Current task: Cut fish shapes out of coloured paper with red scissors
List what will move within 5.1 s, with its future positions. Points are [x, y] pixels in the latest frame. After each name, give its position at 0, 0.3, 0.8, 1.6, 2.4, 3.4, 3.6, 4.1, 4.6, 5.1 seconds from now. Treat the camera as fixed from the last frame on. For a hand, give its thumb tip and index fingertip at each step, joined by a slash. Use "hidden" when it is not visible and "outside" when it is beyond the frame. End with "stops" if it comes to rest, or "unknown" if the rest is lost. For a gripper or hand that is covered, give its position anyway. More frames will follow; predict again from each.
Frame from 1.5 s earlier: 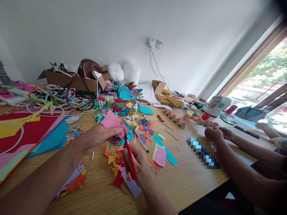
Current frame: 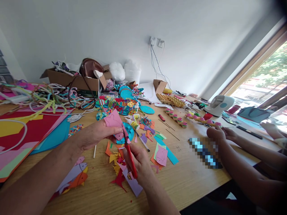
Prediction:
red-handled scissors: [129, 152] [129, 152] [129, 152] [133, 153] [134, 153] [134, 153] [134, 153] [135, 153] [134, 154] [131, 155]
pink paper with fish outline being cut out: [115, 123] [114, 123] [114, 125] [119, 127] [122, 129] [122, 129] [122, 129] [122, 129] [120, 129] [117, 130]
left hand: [124, 131]/[126, 135] [123, 131]/[125, 134] [123, 132]/[122, 139] [128, 130]/[125, 135] [130, 131]/[126, 136] [131, 131]/[127, 137] [131, 131]/[126, 138] [131, 131]/[126, 139] [128, 133]/[125, 140] [124, 136]/[123, 144]
right hand: [122, 148]/[125, 160] [122, 147]/[125, 160] [122, 148]/[125, 160] [125, 144]/[129, 161] [127, 143]/[128, 159] [127, 143]/[128, 159] [128, 143]/[128, 159] [128, 143]/[129, 160] [126, 144]/[128, 162] [124, 145]/[129, 163]

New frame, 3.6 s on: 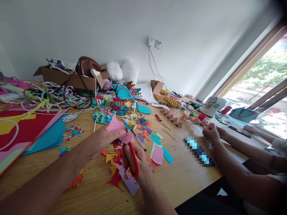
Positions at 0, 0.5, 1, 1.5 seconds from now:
left hand: [128, 131]/[123, 137] [127, 131]/[123, 139] [125, 133]/[122, 140] [121, 136]/[120, 144]

